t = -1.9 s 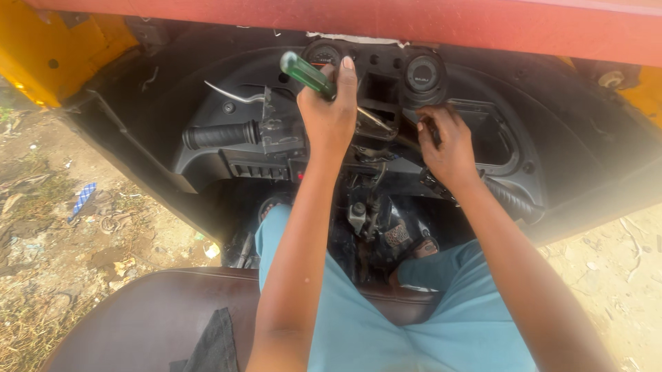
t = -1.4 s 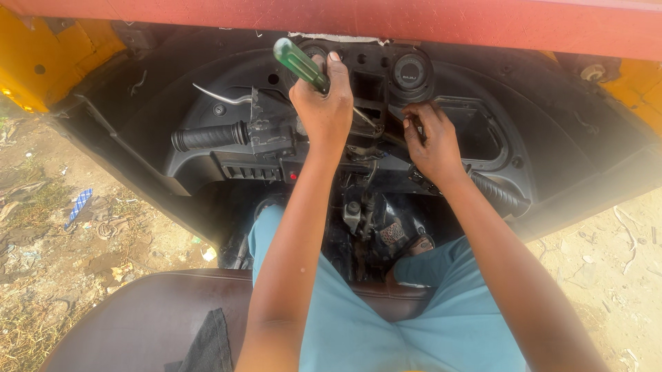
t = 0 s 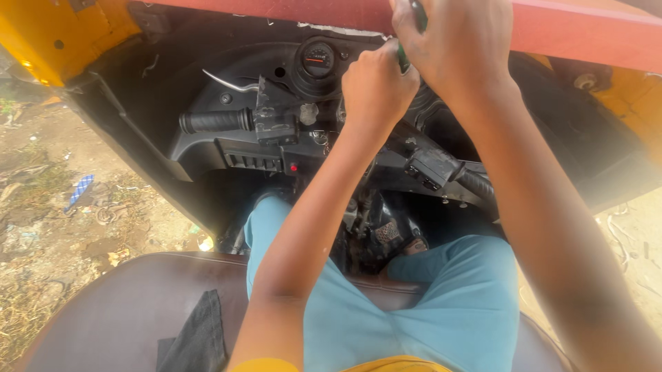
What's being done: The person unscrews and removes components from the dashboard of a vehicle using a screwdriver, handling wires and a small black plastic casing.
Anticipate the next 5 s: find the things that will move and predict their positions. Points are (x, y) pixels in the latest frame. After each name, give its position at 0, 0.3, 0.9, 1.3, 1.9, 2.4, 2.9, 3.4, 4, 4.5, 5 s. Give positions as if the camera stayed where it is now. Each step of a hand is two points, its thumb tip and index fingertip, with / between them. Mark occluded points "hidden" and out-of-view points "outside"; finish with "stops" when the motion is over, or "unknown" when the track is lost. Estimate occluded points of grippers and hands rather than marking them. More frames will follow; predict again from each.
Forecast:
green-handled screwdriver: (404, 57) (396, 55) (399, 47) (418, 39) (402, 50) (373, 45) (325, 32) (295, 79) (295, 96) (300, 98) (300, 98)
left hand: (410, 60)/(401, 62) (417, 60)/(418, 23) (415, 62)/(406, 29) (424, 61)/(408, 39) (421, 61)/(406, 45) (397, 37)/(380, 42) (341, 13)/(340, 24) (286, 53)/(298, 63) (279, 71)/(297, 76) (286, 73)/(303, 78) (288, 74)/(304, 80)
right hand: (408, 3)/(413, 6) (404, 25)/(403, 24) (396, 46)/(420, 32) (409, 35)/(419, 18) (407, 32)/(411, 14) (380, 119)/(390, 101) (373, 125)/(377, 120) (371, 126)/(374, 117) (375, 126)/(370, 116) (378, 128)/(375, 119) (381, 125)/(376, 116)

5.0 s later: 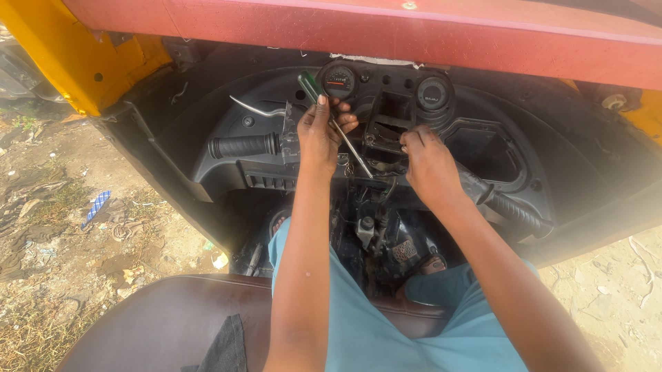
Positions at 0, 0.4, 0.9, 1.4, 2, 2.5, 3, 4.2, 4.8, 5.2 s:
green-handled screwdriver: (332, 120) (331, 119) (336, 125) (337, 126) (337, 127) (338, 124) (337, 123) (350, 89) (373, 79) (385, 80)
left hand: (321, 97)/(336, 103) (320, 97)/(336, 104) (324, 100)/(338, 107) (329, 100)/(343, 106) (329, 99)/(343, 106) (330, 99)/(342, 106) (330, 98)/(343, 106) (363, 80)/(355, 80) (393, 82)/(373, 80) (395, 86)/(385, 79)
right hand: (414, 147)/(409, 138) (475, 81)/(480, 81) (489, 15)/(492, 13) (499, 28)/(489, 24) (498, 32)/(491, 26) (508, 29)/(483, 20) outside (376, 140)/(374, 134) (420, 80)/(409, 84) outside/(363, 17)

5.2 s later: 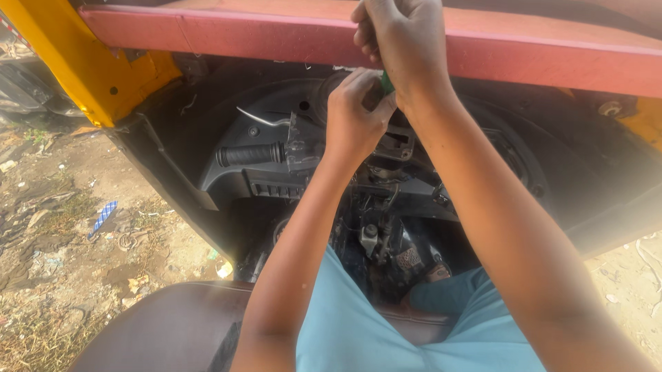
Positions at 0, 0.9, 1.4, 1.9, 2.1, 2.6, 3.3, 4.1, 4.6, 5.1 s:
green-handled screwdriver: (387, 85) (387, 75) (397, 88) (405, 90) (398, 79) (396, 88) (400, 78) (382, 75) (400, 66) (378, 92)
left hand: (397, 90)/(386, 84) (407, 73)/(403, 84) (430, 93)/(423, 86) (422, 72)/(410, 75) (422, 75)/(410, 73) (426, 107)/(420, 110) (423, 71)/(418, 70) (392, 74)/(398, 72) (411, 69)/(412, 58) (389, 73)/(408, 66)
right hand: outside/(365, 26) (369, 11)/(387, 47) outside/(425, 42) unknown

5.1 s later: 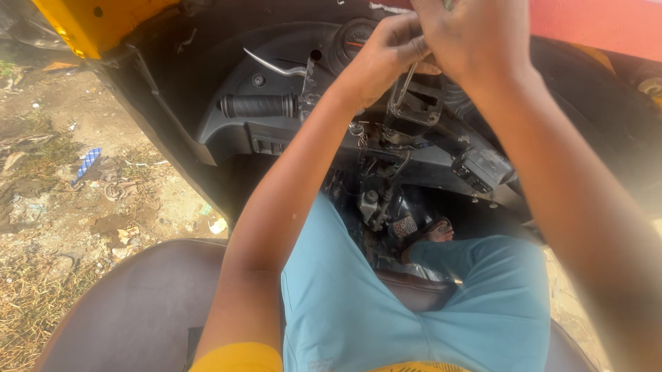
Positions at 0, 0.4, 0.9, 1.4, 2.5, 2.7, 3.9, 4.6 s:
green-handled screwdriver: (416, 60) (429, 58) (424, 53) (427, 44) (434, 61) (433, 48) (418, 44) (436, 45)
left hand: (432, 39)/(450, 33) (442, 64)/(450, 73) (429, 55)/(438, 63) (442, 49)/(438, 52) (437, 51)/(445, 61) (434, 58)/(440, 57) (437, 57)/(433, 47) (450, 63)/(435, 52)
right hand: outside/(442, 4) outside/(427, 29) outside/(429, 5) (413, 8)/outside (433, 20)/(433, 6) (415, 33)/outside outside (447, 5)/(458, 2)

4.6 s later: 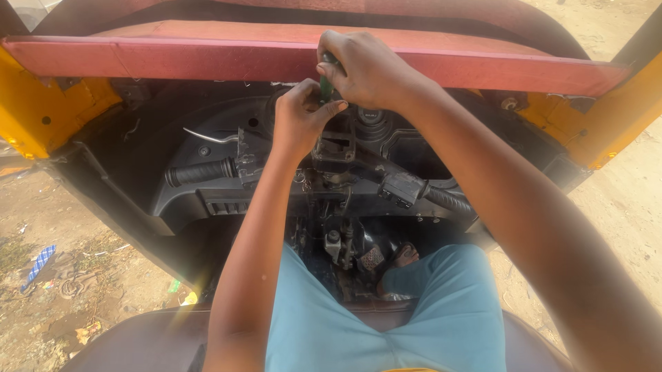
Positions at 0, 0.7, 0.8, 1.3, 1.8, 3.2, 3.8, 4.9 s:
green-handled screwdriver: (325, 93) (317, 96) (319, 97) (331, 87) (326, 105) (304, 105) (312, 107) (316, 110)
left hand: (341, 103)/(330, 98) (332, 98)/(328, 88) (335, 98)/(329, 85) (329, 96)/(338, 96) (336, 106)/(343, 108) (323, 113)/(321, 102) (323, 105)/(315, 91) (328, 112)/(330, 102)
right hand: (319, 66)/(329, 62) (309, 58)/(320, 60) (312, 65)/(318, 63) (310, 71)/(313, 56) (296, 39)/(316, 77) (265, 48)/(289, 81) (291, 10)/(299, 55) (285, 33)/(292, 65)

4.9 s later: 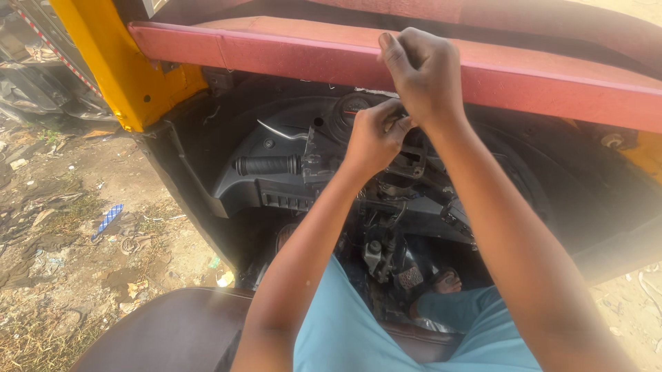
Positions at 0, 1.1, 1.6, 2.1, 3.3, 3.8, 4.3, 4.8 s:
green-handled screwdriver: (401, 114) (407, 109) (393, 113) (401, 108) (400, 102) (406, 97) (416, 102) (411, 105)
left hand: (411, 117)/(415, 106) (415, 117)/(400, 110) (410, 108)/(410, 93) (414, 120)/(406, 100) (405, 105)/(412, 86) (414, 111)/(406, 98) (415, 111)/(421, 94) (425, 113)/(412, 95)
right hand: (390, 28)/(388, 63) (409, 20)/(392, 70) (390, 21)/(388, 57) (405, 15)/(411, 64) (388, 31)/(367, 44) outside/(402, 62) outside/(430, 68) (409, 13)/(411, 71)

